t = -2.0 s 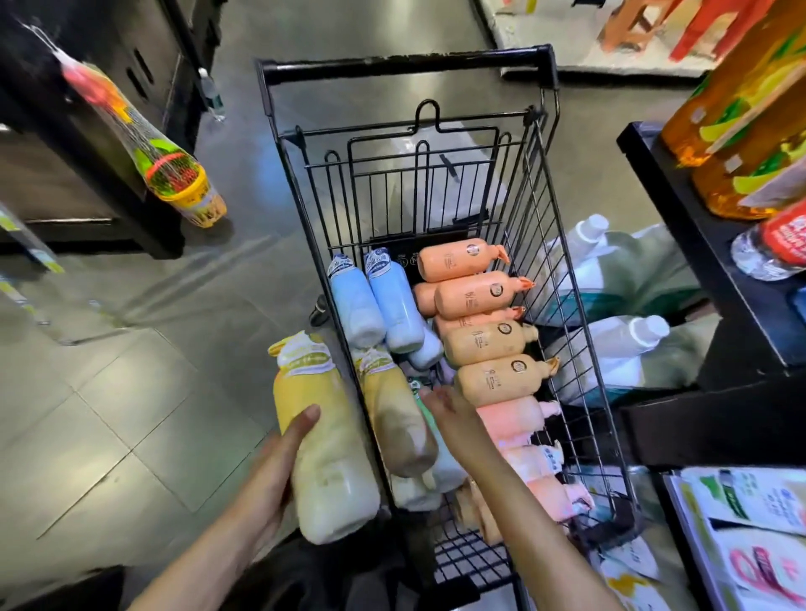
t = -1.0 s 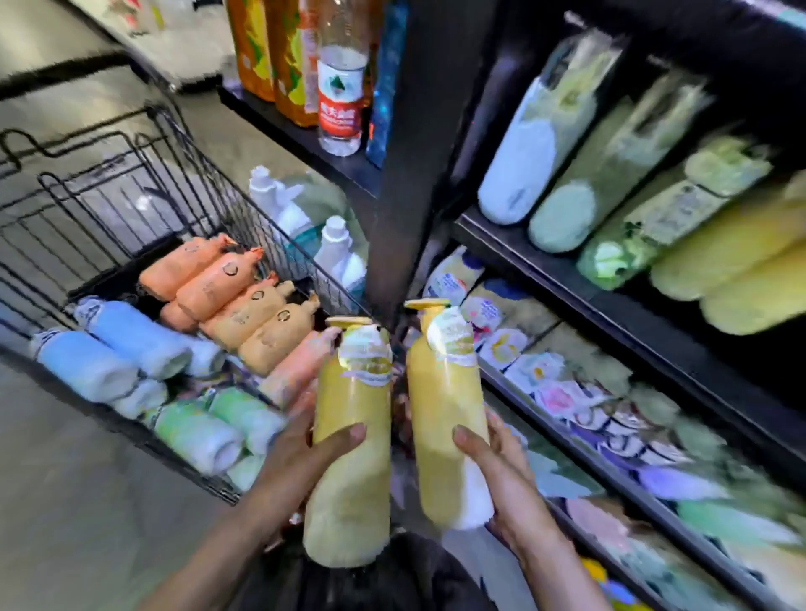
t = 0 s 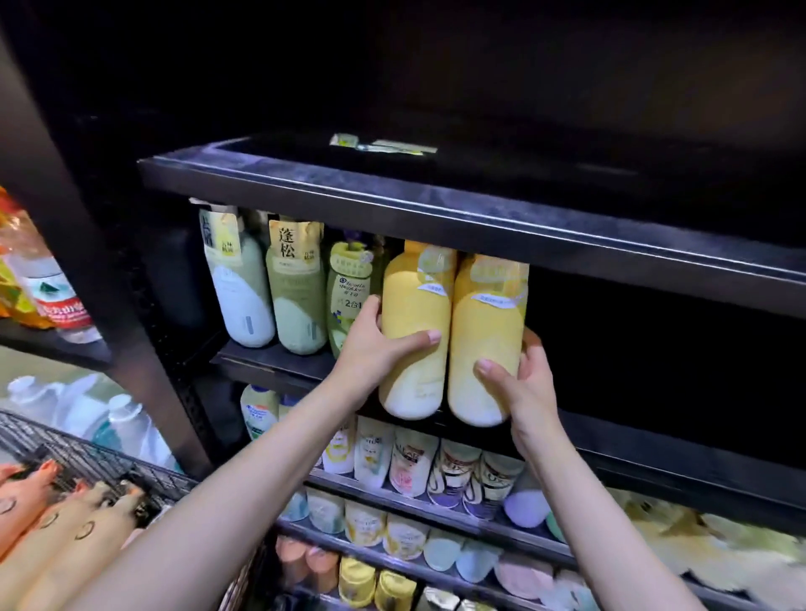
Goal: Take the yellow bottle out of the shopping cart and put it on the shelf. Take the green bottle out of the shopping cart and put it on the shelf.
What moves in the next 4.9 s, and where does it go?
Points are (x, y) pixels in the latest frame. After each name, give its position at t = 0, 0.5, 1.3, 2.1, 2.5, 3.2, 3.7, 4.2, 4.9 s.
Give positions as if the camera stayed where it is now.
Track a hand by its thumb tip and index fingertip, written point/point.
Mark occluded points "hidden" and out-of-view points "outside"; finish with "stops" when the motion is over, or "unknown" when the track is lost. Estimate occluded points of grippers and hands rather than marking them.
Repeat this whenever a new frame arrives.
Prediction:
yellow pump bottle: (416, 330) (415, 322) (424, 316) (418, 316) stops
left hand: (440, 337)/(405, 309) (431, 353)/(403, 321) (440, 374)/(397, 358) (421, 369)/(389, 340) (424, 372)/(389, 341) outside outside outside outside
right hand: (475, 368)/(498, 329) (468, 380)/(501, 337) (464, 390)/(484, 351) (458, 383)/(481, 350) (457, 384)/(483, 352) (181, 596)/(191, 547) outside outside outside

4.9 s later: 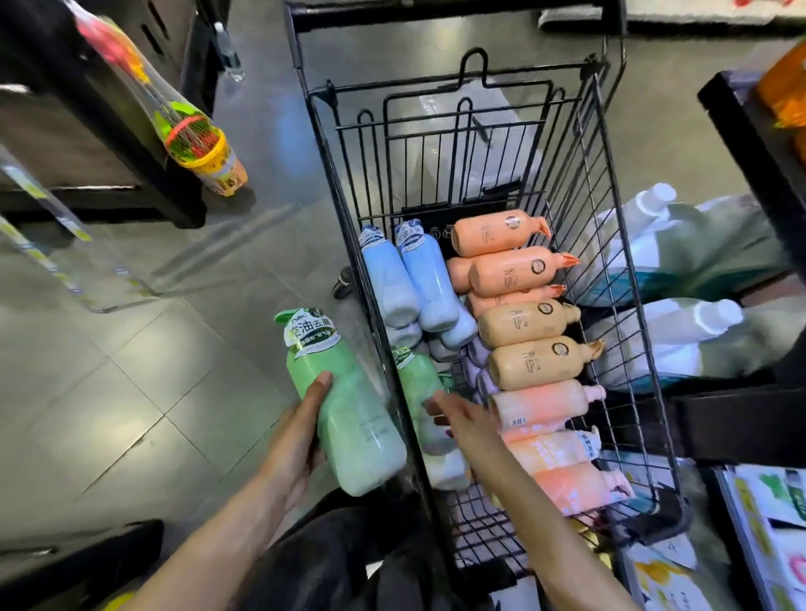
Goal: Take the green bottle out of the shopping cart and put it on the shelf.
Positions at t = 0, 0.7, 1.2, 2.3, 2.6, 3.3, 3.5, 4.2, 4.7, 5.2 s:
green pump bottle: (343, 403) (384, 461) outside hidden hidden hidden hidden hidden hidden hidden
green pump bottle: (423, 398) (471, 444) outside hidden hidden hidden hidden hidden hidden hidden
left hand: (339, 373)/(353, 389) (387, 432)/(397, 429) outside unknown
right hand: (429, 396)/(421, 408) (465, 445)/(470, 452) outside unknown

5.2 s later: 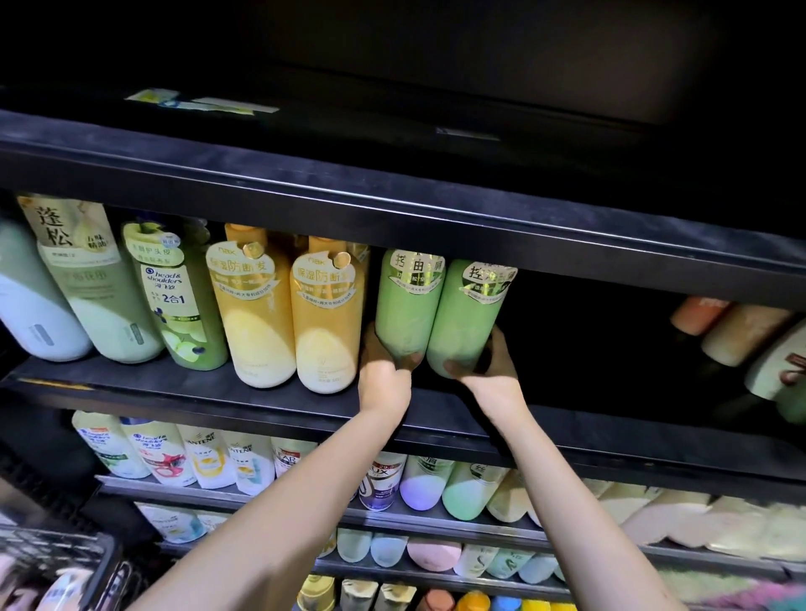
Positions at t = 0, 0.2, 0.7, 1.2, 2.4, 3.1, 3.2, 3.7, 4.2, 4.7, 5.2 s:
green pump bottle: (408, 305) (406, 300) (406, 294) (391, 281) stops
green pump bottle: (467, 317) (464, 313) (459, 306) (461, 282) stops
green pump bottle: outside outside outside outside outside outside outside outside outside outside (234, 579)
left hand: (401, 371)/(387, 355) (404, 356)/(373, 332) (402, 347)/(384, 332) (397, 421)/(372, 372) outside outside outside unknown
right hand: (441, 368)/(474, 323) (435, 359)/(471, 319) (433, 348)/(474, 312) (418, 405)/(433, 373) outside outside outside outside outside outside outside/(185, 602)

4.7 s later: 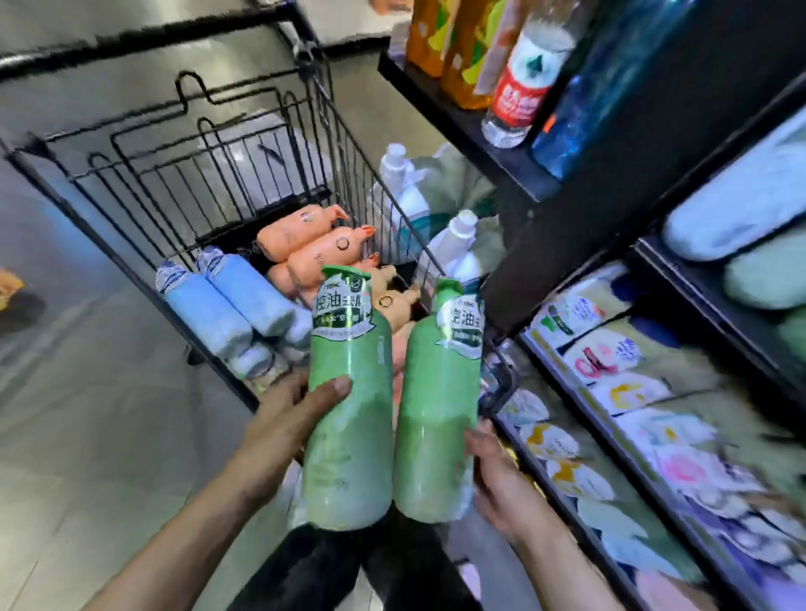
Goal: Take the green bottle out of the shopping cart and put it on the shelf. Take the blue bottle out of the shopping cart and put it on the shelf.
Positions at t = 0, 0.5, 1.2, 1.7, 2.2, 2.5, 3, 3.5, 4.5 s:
green pump bottle: (349, 403) outside outside outside outside outside outside outside hidden
green pump bottle: (438, 406) outside outside outside outside outside outside outside hidden
left hand: (350, 386)/(361, 379) outside outside outside outside outside outside outside (345, 450)/(314, 411)
right hand: (439, 442)/(429, 418) outside outside outside outside outside outside outside (417, 443)/(412, 402)

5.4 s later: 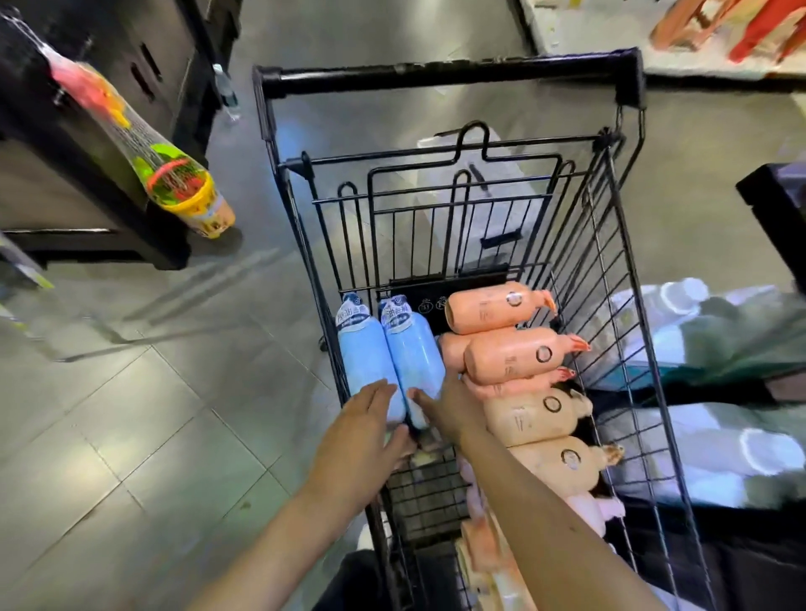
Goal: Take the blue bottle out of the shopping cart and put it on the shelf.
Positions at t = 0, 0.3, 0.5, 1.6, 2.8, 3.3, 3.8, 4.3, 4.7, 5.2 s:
blue pump bottle: (413, 357) (437, 389) (433, 419) (320, 324) hidden hidden hidden hidden hidden hidden
blue pump bottle: (368, 358) (368, 358) (368, 358) (416, 392) hidden hidden hidden hidden hidden hidden
left hand: (406, 416)/(394, 369) (414, 406)/(389, 373) (458, 414)/(423, 406) (317, 294)/(332, 292) unknown
right hand: (410, 390)/(431, 372) (441, 414)/(447, 402) (454, 480)/(449, 448) (397, 379)/(416, 386) unknown

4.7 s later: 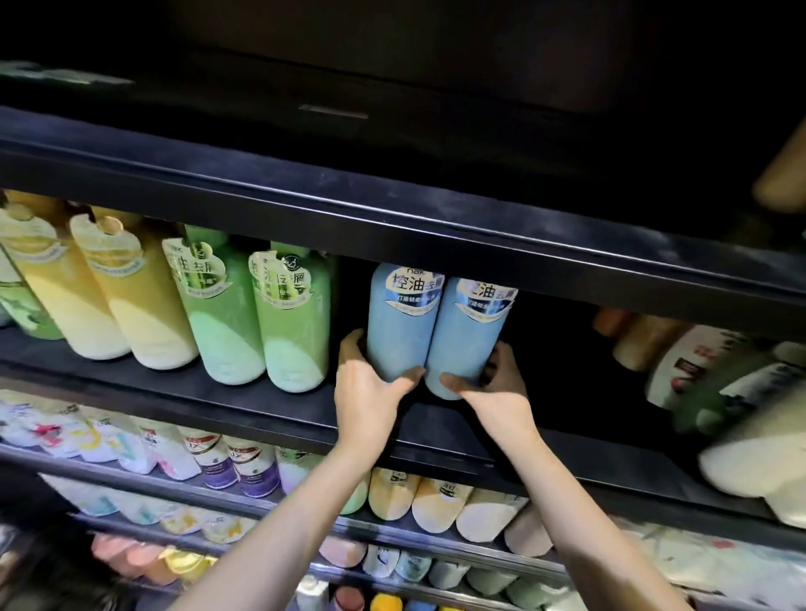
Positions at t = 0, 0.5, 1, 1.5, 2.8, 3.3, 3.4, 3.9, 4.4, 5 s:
blue pump bottle: (402, 322) (386, 303) (383, 300) (384, 303) hidden hidden hidden hidden hidden hidden
blue pump bottle: (469, 335) (443, 315) (443, 314) (439, 314) hidden hidden hidden hidden hidden hidden
left hand: (422, 373)/(371, 338) (413, 341)/(361, 312) (387, 343)/(357, 323) (390, 351)/(365, 337) unknown
right hand: (435, 380)/(473, 347) (416, 347)/(459, 324) (414, 352)/(459, 324) (413, 352)/(460, 323) outside outside outside outside outside outside

